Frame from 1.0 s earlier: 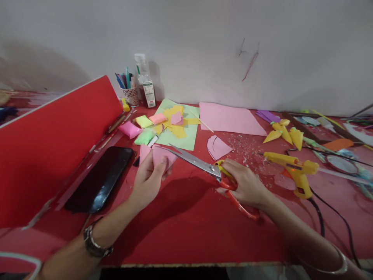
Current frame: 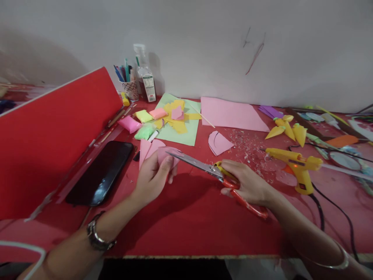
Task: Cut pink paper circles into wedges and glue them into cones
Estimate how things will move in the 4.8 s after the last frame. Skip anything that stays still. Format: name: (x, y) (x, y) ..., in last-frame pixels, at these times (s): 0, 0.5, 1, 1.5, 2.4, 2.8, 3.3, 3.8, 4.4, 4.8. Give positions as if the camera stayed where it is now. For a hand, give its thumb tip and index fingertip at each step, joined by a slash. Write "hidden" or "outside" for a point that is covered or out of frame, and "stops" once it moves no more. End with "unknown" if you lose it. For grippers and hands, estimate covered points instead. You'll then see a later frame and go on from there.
narrow folded pink paper wedge: (168, 156) (169, 159) (170, 160) (175, 163) (175, 163) (178, 166) (172, 168) (169, 164) (150, 138) (167, 113)
left hand: (175, 154)/(178, 164) (169, 151)/(172, 170) (170, 151)/(171, 171) (175, 157)/(173, 178) (173, 157)/(171, 178) (176, 161)/(173, 184) (185, 167)/(187, 164) (184, 160)/(178, 171) (162, 129)/(163, 140) (171, 111)/(171, 118)
right hand: (214, 190)/(226, 181) (215, 190)/(231, 183) (216, 189)/(233, 182) (217, 188)/(225, 179) (216, 188)/(227, 181) (214, 187)/(226, 182) (212, 191)/(223, 183) (211, 191)/(224, 185) (211, 187)/(219, 180) (211, 190)/(213, 179)

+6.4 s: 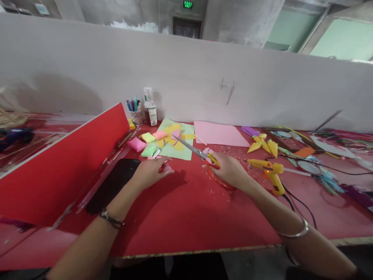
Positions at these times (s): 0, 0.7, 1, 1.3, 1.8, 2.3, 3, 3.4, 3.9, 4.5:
scissors with red and yellow handles: (205, 156) (208, 133) (209, 134) stops
narrow folded pink paper wedge: (166, 167) (164, 170) (166, 170) (166, 170) (165, 170) hidden hidden hidden (157, 171) (157, 171)
wide pink paper sector with pen line: (207, 152) (207, 152) (207, 152) (207, 152) (207, 152) (207, 152) (209, 157) (208, 157) (199, 169) (195, 198)
left hand: (169, 169)/(168, 162) (166, 172)/(165, 165) (164, 172)/(163, 168) (165, 171)/(164, 167) (165, 170)/(165, 166) (166, 170)/(166, 167) (167, 169)/(165, 168) (166, 169)/(165, 168) (185, 187)/(191, 171) (183, 210)/(190, 204)
right hand: (205, 165)/(212, 166) (204, 133)/(210, 135) (206, 137)/(211, 138) (204, 141)/(207, 142) (203, 164)/(199, 147) (202, 164)/(200, 147) (202, 164)/(203, 143) (205, 161)/(202, 144) (203, 164)/(197, 155) (208, 214)/(202, 206)

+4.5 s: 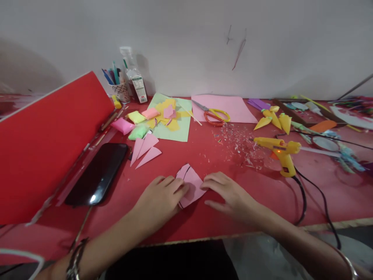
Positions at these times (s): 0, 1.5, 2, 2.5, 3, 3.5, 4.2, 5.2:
wide pink paper sector with pen line: (191, 186) (189, 177) (188, 177) (189, 178) (188, 178) (187, 177) (188, 178) (186, 180)
left hand: (178, 196)/(187, 189) (181, 184)/(171, 195) (181, 184)/(172, 194) (180, 183)/(173, 194) (186, 188)/(174, 194) (186, 186)/(172, 194) (176, 185)/(173, 187) (174, 187)/(174, 183)
right hand: (206, 201)/(200, 193) (203, 185)/(205, 191) (203, 183)/(207, 191) (213, 184)/(207, 189) (203, 190)/(202, 190) (192, 187)/(199, 190) (203, 185)/(203, 187) (201, 204)/(190, 190)

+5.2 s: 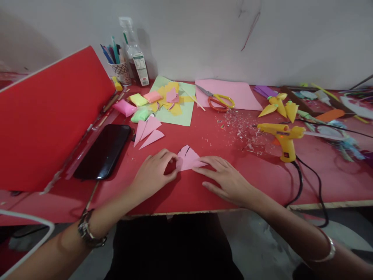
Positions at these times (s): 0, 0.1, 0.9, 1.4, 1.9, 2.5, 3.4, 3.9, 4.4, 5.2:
wide pink paper sector with pen line: (189, 159) (189, 159) (196, 163) (201, 170) (197, 168) (192, 175) (187, 171) stops
left hand: (176, 167)/(177, 164) (177, 167)/(177, 164) (179, 169)/(183, 164) (206, 186)/(195, 159) (181, 170)/(187, 169) (184, 181)/(183, 179) (179, 174)/(165, 186) (170, 177)/(164, 175) (172, 196)/(182, 181) (163, 205)/(174, 186)
right hand: (202, 183)/(192, 170) (207, 180)/(197, 169) (190, 168)/(187, 149) (201, 158)/(200, 158) (199, 173)/(190, 165) (193, 180)/(189, 179) (188, 172)/(199, 175) (188, 172)/(196, 177) (188, 172)/(196, 177) (200, 171)/(204, 169)

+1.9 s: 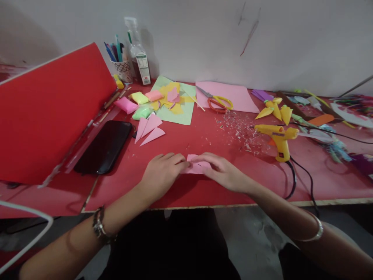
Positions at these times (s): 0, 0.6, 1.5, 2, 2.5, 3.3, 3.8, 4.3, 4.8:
wide pink paper sector with pen line: (196, 165) (192, 172) (187, 168) (185, 170) (187, 168) (187, 168) (187, 169) (189, 172) (189, 162)
left hand: (181, 167)/(187, 166) (184, 177)/(183, 176) (180, 170)/(165, 182) (170, 173)/(164, 172) (172, 191)/(182, 178) (163, 200)/(174, 182) (158, 195)/(171, 183) (166, 194)/(171, 182) (175, 180)/(173, 176)
right hand: (199, 169)/(190, 161) (193, 177)/(189, 175) (188, 168)/(198, 171) (188, 169)/(196, 174) (188, 169)/(196, 174) (200, 169)/(203, 167) (200, 166)/(192, 156) (190, 178)/(183, 160) (196, 168)/(186, 169)

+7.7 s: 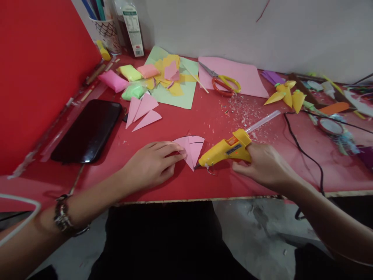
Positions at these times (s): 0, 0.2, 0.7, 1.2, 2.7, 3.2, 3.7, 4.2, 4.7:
yellow hot glue gun: (230, 149) (231, 147) (231, 146) (232, 143) (238, 130) (238, 130) (235, 136) (249, 124) (284, 119)
right hand: (234, 160)/(245, 164) (234, 160)/(248, 162) (235, 159)/(249, 161) (236, 156)/(247, 158) (241, 142)/(242, 142) (241, 143)/(245, 145) (239, 147)/(243, 149) (244, 136)/(250, 135) (272, 132)/(277, 133)

